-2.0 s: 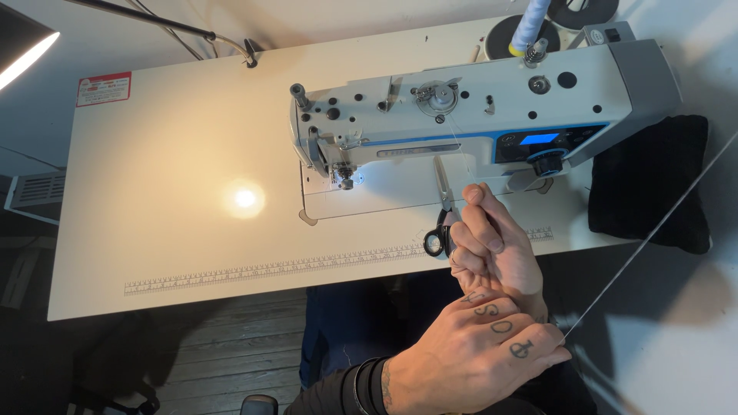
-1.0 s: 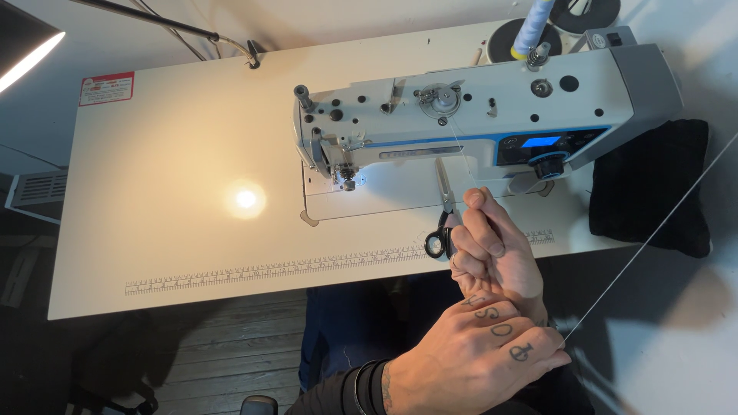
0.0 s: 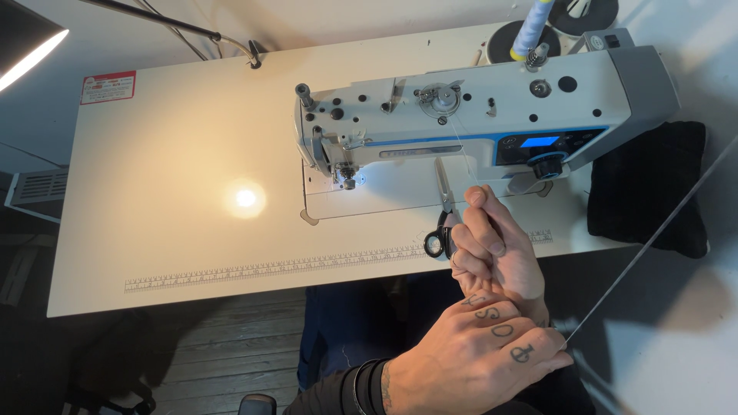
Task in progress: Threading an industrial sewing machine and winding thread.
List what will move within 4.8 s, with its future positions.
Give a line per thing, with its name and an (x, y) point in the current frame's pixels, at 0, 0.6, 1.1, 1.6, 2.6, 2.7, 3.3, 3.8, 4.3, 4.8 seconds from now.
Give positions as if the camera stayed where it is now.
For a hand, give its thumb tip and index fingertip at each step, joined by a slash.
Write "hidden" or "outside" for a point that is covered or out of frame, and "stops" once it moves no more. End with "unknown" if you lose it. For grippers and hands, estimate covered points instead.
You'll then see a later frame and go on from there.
white sewing thread: (616, 282) (601, 257) (573, 224) (573, 218) (577, 224) stops
left hand: (559, 370)/(540, 349) (550, 352)/(529, 334) (528, 322)/(508, 303) (527, 323)/(505, 304) (531, 325)/(512, 307) (532, 326)/(511, 306) (530, 326)/(510, 309) (532, 328)/(512, 309) stops
right hand: (487, 193)/(477, 202) (482, 192)/(468, 203) (472, 138)/(460, 143) (474, 134)/(460, 141) (476, 132)/(459, 134) stops

